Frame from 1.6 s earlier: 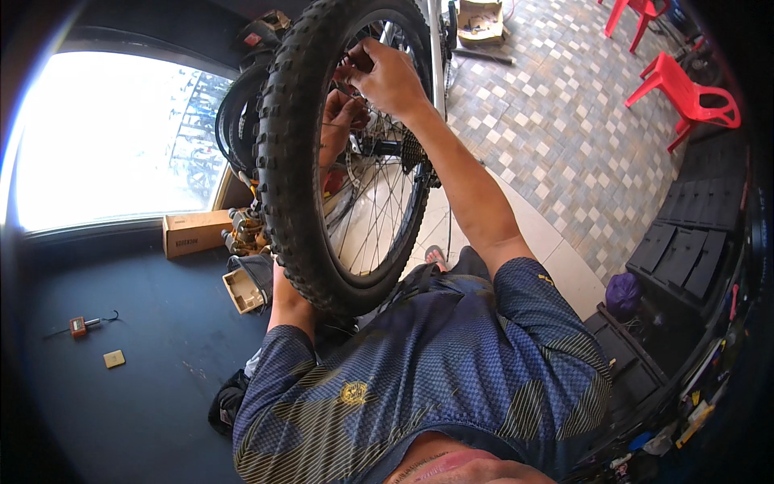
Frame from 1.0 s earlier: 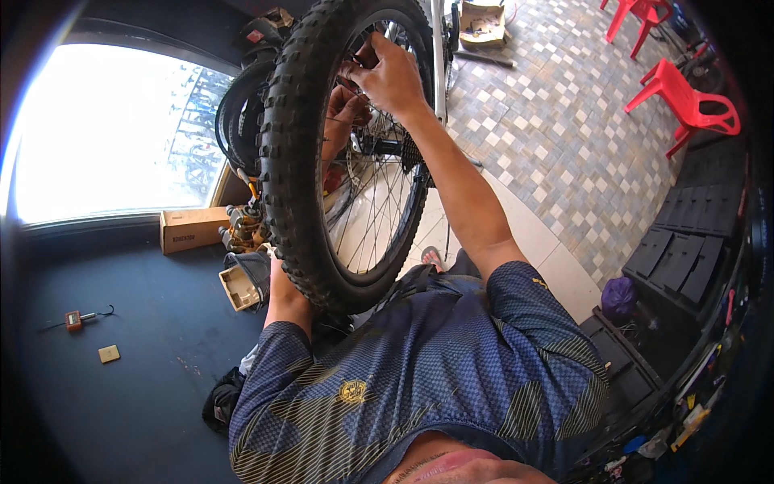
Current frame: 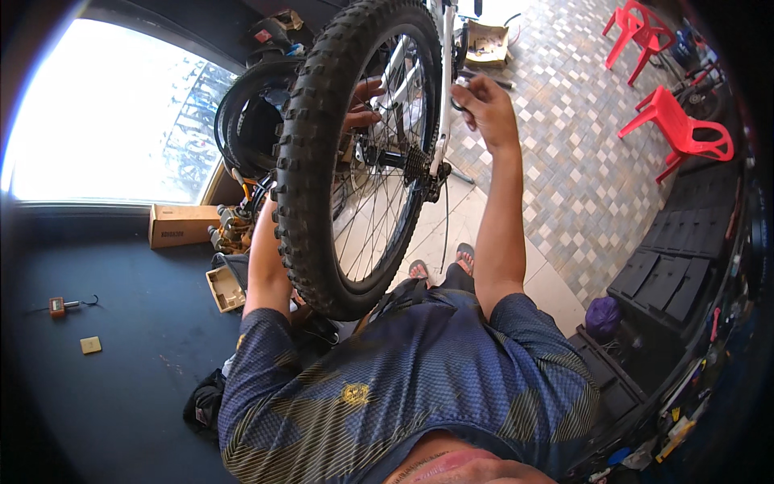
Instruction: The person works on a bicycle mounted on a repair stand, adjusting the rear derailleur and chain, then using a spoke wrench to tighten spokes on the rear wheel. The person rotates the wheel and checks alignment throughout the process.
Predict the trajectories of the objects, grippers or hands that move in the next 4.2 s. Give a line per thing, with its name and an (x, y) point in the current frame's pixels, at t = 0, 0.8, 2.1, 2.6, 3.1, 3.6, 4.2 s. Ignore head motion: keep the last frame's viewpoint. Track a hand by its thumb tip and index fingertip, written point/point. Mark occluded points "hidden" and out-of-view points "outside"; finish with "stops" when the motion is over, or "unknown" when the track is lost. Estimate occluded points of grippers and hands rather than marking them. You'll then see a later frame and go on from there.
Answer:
rear bicycle wheel with knobby black tire: (359, 155) (362, 155) (395, 161) (372, 177) (405, 151) (406, 150) (396, 149)
small black and silver spoke wrench: (460, 97) (495, 141) (474, 279) (459, 266) (456, 269) (461, 267) (463, 77)
left hand: (372, 103)/(373, 100) (387, 80)/(387, 72) (372, 236)/(375, 219) (306, 195)/(320, 192) (365, 258)/(367, 259) (370, 264)/(371, 264) (359, 272)/(361, 266)
right hand: (446, 89)/(460, 98) (493, 131)/(501, 140) (479, 259)/(471, 264) (462, 247)/(455, 252) (458, 251)/(451, 255) (464, 247)/(458, 251) (448, 72)/(454, 80)

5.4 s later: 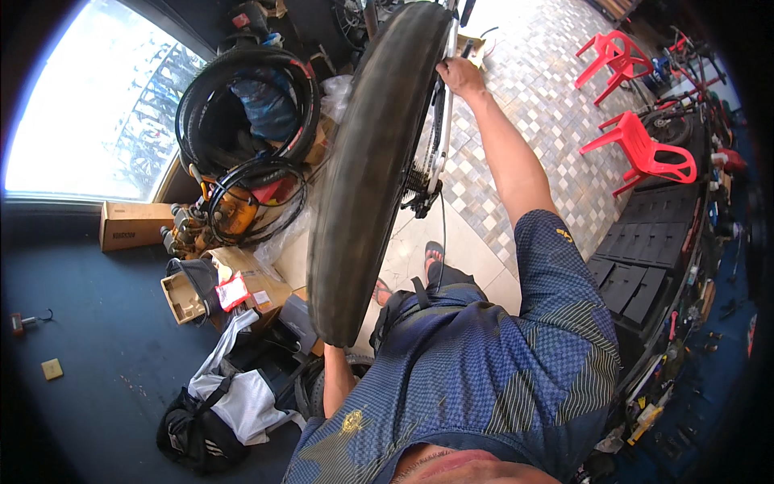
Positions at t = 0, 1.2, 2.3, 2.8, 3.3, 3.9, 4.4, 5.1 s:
left hand: (346, 298)/(349, 292) (345, 294)/(349, 288) (344, 288)/(349, 281) (340, 282)/(346, 276) (336, 268)/(343, 261) (325, 254)/(332, 240) (337, 270)/(341, 258) (355, 269)/(356, 260)

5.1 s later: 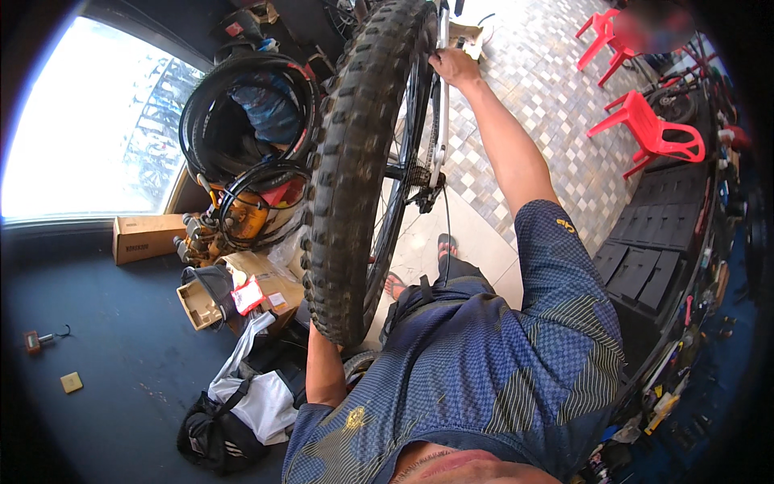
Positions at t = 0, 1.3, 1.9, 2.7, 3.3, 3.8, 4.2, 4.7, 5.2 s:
small black and silver spoke wrench: (435, 54) (436, 61) (457, 84) (390, 85) (389, 78) (397, 82) (392, 80) (390, 84) (381, 85)
left hand: (363, 266)/(364, 257) (371, 262)/(366, 258) (309, 201)/(304, 189) (293, 41)/(347, 54) (294, 32)/(348, 47) (290, 40)/(328, 41) (309, 39)/(337, 38) (318, 38)/(353, 46) (312, 43)/(345, 53)
right hand: (430, 57)/(438, 61) (429, 62)/(436, 64) (446, 87)/(457, 76) (376, 93)/(391, 68) (375, 88)/(389, 67) (373, 83)/(393, 64) (378, 84)/(401, 75) (382, 79)/(389, 75) (390, 71)/(372, 81)

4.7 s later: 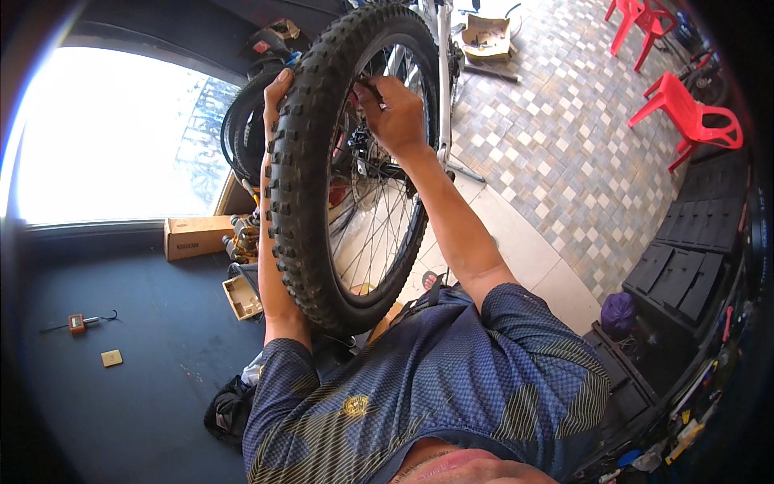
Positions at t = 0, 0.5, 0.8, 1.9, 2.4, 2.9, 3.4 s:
small black and silver spoke wrench: (369, 93) (362, 95) (366, 93) (367, 94) (397, 69) (386, 77) (380, 73)
left hand: (285, 70)/(320, 67) (282, 74)/(317, 75) (281, 74)/(313, 72) (280, 89)/(311, 87) (276, 91)/(304, 89) (278, 93)/(319, 84) (273, 109)/(324, 96)
right hand: (360, 90)/(367, 84) (367, 81)/(355, 92) (370, 90)/(363, 86) (370, 104)/(372, 92) (391, 71)/(400, 74) (391, 69)/(391, 68) (390, 66)/(381, 72)

